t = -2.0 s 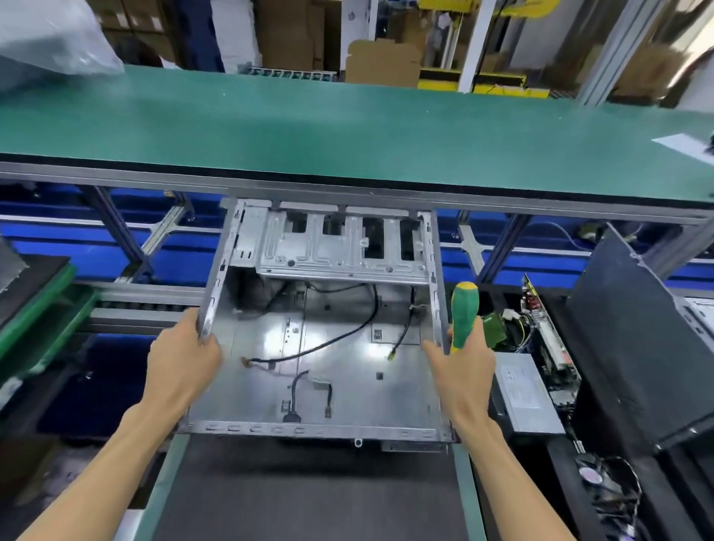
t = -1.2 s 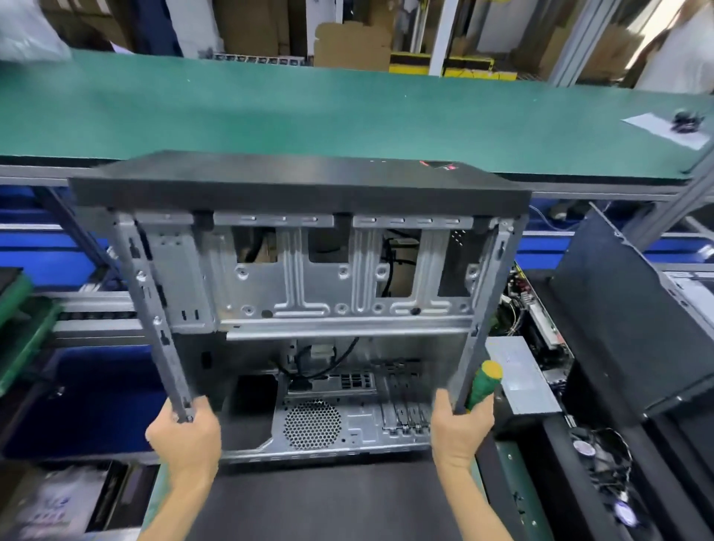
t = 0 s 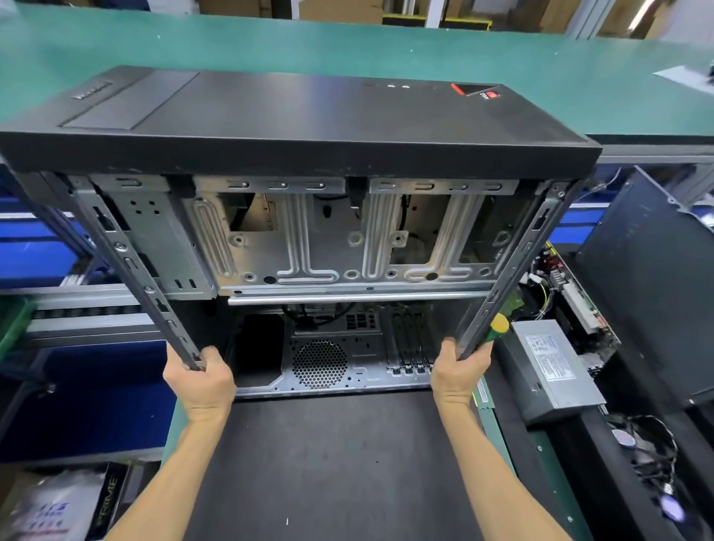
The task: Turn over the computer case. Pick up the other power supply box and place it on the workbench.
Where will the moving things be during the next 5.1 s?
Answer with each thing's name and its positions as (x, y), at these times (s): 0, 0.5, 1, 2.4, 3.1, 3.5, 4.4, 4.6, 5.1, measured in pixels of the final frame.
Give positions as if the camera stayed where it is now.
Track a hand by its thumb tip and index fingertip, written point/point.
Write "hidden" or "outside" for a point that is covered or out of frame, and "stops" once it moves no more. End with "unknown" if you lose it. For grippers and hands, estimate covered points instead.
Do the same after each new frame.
black computer case: (309, 232) (310, 243) (327, 248) stops
green and yellow screwdriver: (493, 332) (491, 346) (455, 405) (605, 389) outside (619, 469) (486, 512) (485, 528) outside
gray power supply box: (551, 370) (551, 370) (551, 370) (551, 370) (634, 396) (486, 455) (384, 528) outside (417, 498)
left hand: (202, 343)/(201, 325) (234, 354)/(205, 360) (281, 526)/(287, 527) (531, 401)/(533, 379) (599, 384)/(561, 379) (459, 433)/(429, 413) (368, 478)/(364, 483) (349, 463)/(356, 482) (323, 427)/(359, 399)
right hand: (446, 338)/(463, 322) (447, 337)/(477, 331) (442, 412)/(457, 426) (555, 398)/(595, 397) outside (597, 467)/(581, 474) (446, 508)/(443, 506) (444, 503)/(427, 508) (437, 527)/outside

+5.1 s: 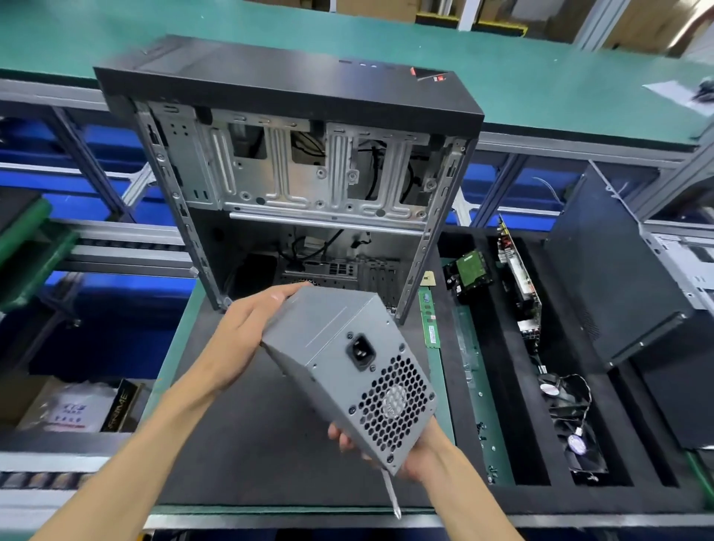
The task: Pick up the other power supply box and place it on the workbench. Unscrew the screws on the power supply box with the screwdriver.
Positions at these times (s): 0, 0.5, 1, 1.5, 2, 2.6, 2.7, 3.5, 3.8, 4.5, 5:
green and yellow screwdriver: (388, 485) (403, 451) (415, 423) (400, 387) (400, 316) (344, 309) (345, 310) (325, 308) (290, 296) (272, 312) (304, 320)
gray power supply box: (351, 374) (372, 384) (320, 413) (338, 402) stops
left hand: (282, 293)/(313, 286) (348, 394)/(371, 301) (354, 360)/(343, 360) (361, 348)/(354, 353) (292, 356)/(296, 352) (290, 368)/(291, 350) (290, 368)/(292, 350) (290, 367)/(293, 350) (263, 340)/(276, 326) (296, 306)/(293, 277) (309, 314)/(316, 301)

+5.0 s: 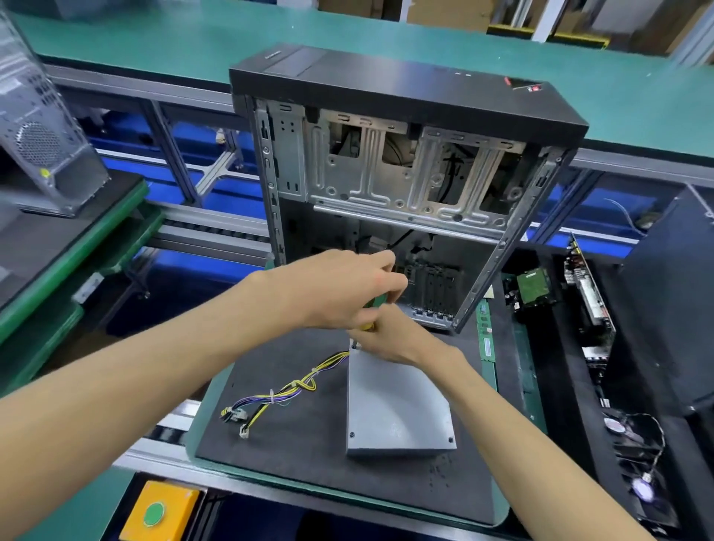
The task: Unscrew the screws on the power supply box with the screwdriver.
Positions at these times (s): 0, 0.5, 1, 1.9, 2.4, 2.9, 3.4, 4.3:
green and yellow screwdriver: (373, 312) (367, 309) (370, 311) (378, 307) (392, 325) (429, 320) (502, 328) (511, 331)
small black screw: (349, 339) (349, 339) (349, 339) hidden hidden (364, 314) hidden hidden
left hand: (382, 306)/(389, 295) (394, 294)/(397, 275) (400, 298)/(395, 290) (401, 300)/(405, 289) (379, 264)/(388, 276) (352, 323)/(366, 319) (321, 335)/(312, 329) (429, 354)/(429, 338)
right hand: (355, 328)/(367, 337) (349, 328)/(370, 340) (347, 330)/(372, 334) (354, 332)/(372, 339) (357, 330)/(359, 333) (376, 313)/(376, 315) (452, 331)/(449, 344) (462, 333)/(458, 345)

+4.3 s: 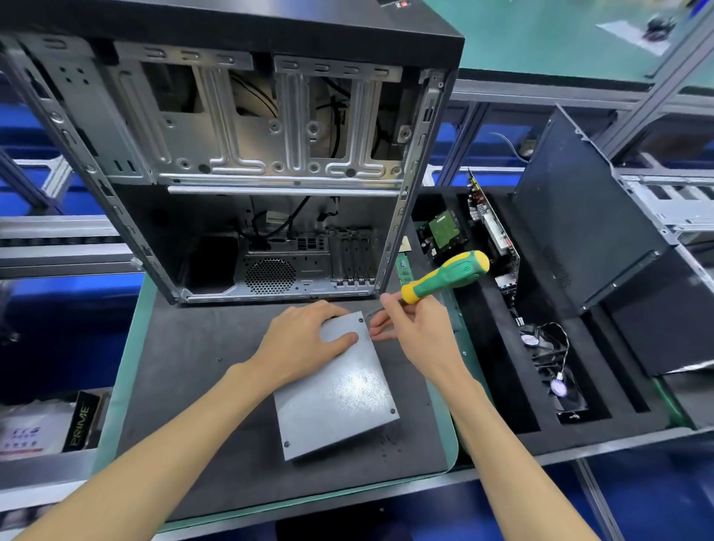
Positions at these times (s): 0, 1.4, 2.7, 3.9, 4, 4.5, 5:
green and yellow screwdriver: (430, 284) (378, 274) (376, 283) (407, 297) (395, 295) (445, 278) (356, 307)
small black screw: (360, 319) (360, 319) (360, 319) (360, 319) (360, 319) (365, 300) hidden
left hand: (355, 329)/(352, 311) (402, 265)/(407, 244) (415, 268)/(408, 253) (343, 314)/(354, 311) (348, 324)/(357, 317) (362, 316)/(371, 295) (223, 344)/(225, 345)
right hand: (384, 298)/(382, 312) (360, 302)/(385, 324) (368, 309)/(376, 313) (361, 301)/(363, 300) (367, 308)/(369, 299) (380, 296)/(389, 288) (296, 324)/(303, 316)

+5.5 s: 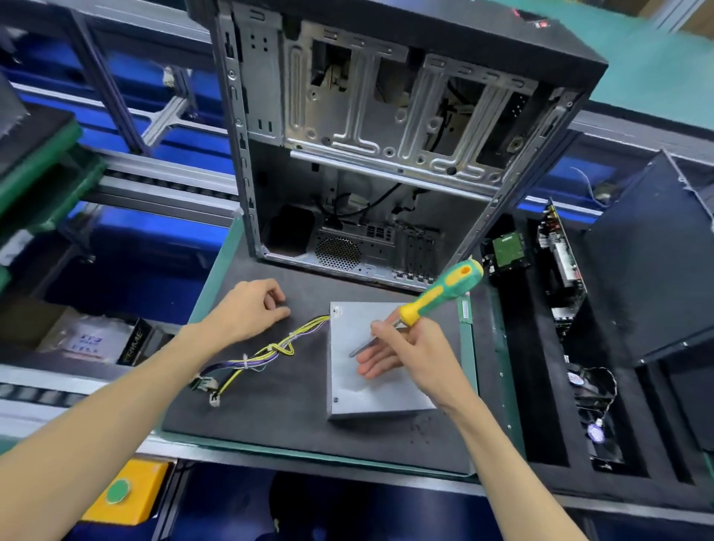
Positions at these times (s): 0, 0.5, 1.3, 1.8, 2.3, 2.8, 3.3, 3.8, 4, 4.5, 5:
green and yellow screwdriver: (426, 301) (400, 339) (342, 374) (344, 394) (358, 381) (384, 347) (461, 348) (500, 331) (525, 329) (517, 369) (512, 365)
small black screw: (336, 399) hidden hidden hidden hidden (335, 393) hidden hidden hidden (288, 332) (288, 332)
left hand: (286, 312)/(280, 307) (301, 374)/(308, 374) (354, 383)/(366, 346) (396, 370)/(333, 354) (441, 363)/(351, 342) (323, 406)/(332, 389) (322, 377)/(321, 382) (274, 320)/(278, 311) (343, 294)/(347, 289) (430, 408)/(437, 389) (430, 407)/(438, 390)
right hand: (371, 325)/(375, 344) (352, 367)/(356, 387) (328, 389)/(345, 398) (329, 388)/(345, 392) (340, 381)/(344, 391) (343, 386)/(342, 377) (380, 347)/(388, 353) (436, 333)/(436, 339) (461, 342)/(464, 357) (458, 380)/(457, 398) (455, 378)/(454, 394)

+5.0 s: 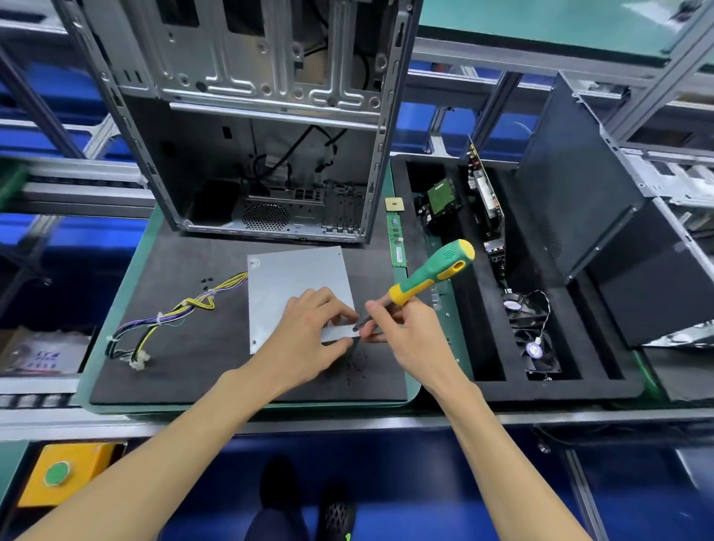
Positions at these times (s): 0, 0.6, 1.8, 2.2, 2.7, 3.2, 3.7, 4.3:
green and yellow screwdriver: (418, 281) (382, 277) (385, 271) (388, 273) (384, 280) (403, 285) (437, 297) (421, 301)
left hand: (351, 337)/(356, 319) (347, 329)/(359, 309) (406, 214)/(357, 235) (343, 336)/(350, 314) (355, 334)/(347, 328) (356, 330)/(359, 321) stops
right hand: (369, 304)/(368, 317) (353, 309)/(358, 313) (361, 304)/(355, 297) (356, 304)/(353, 295) (346, 292)/(356, 325) (363, 306)/(357, 298) (378, 305)/(373, 302) (374, 317)/(370, 309)

